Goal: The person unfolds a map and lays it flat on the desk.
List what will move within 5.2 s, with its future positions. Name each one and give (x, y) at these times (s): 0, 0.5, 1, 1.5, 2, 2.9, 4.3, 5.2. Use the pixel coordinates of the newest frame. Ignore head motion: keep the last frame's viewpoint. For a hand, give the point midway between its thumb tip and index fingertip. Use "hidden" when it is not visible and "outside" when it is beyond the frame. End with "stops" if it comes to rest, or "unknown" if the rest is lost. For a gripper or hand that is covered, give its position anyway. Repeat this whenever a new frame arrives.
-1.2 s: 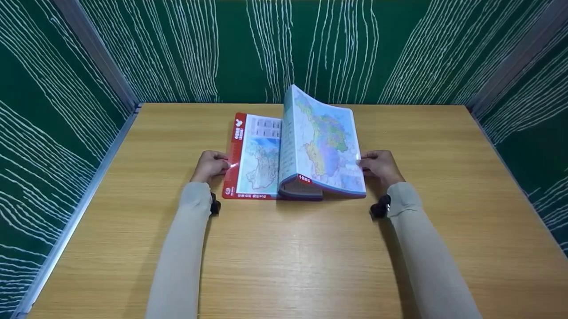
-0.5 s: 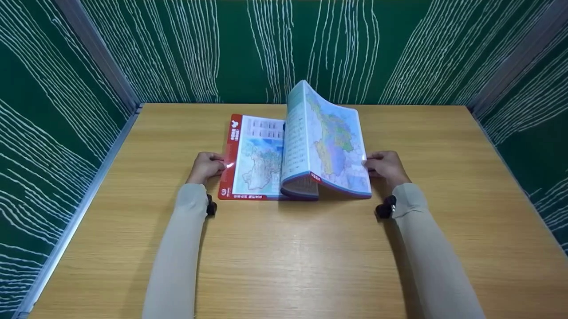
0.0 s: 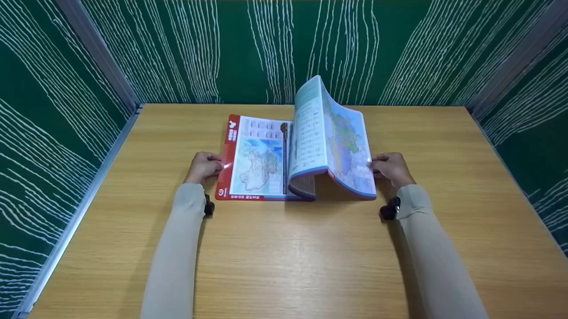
colorful trifold map: (299, 150) (301, 150) (303, 150) (303, 150) (303, 150) (302, 151) (303, 156) (305, 161)
left hand: (233, 161) (233, 162) (230, 162) (225, 163) (221, 163) (209, 163) (194, 164) (188, 164)
right hand: (380, 162) (381, 162) (385, 163) (386, 163) (393, 164) (400, 165) (422, 168) (433, 169)

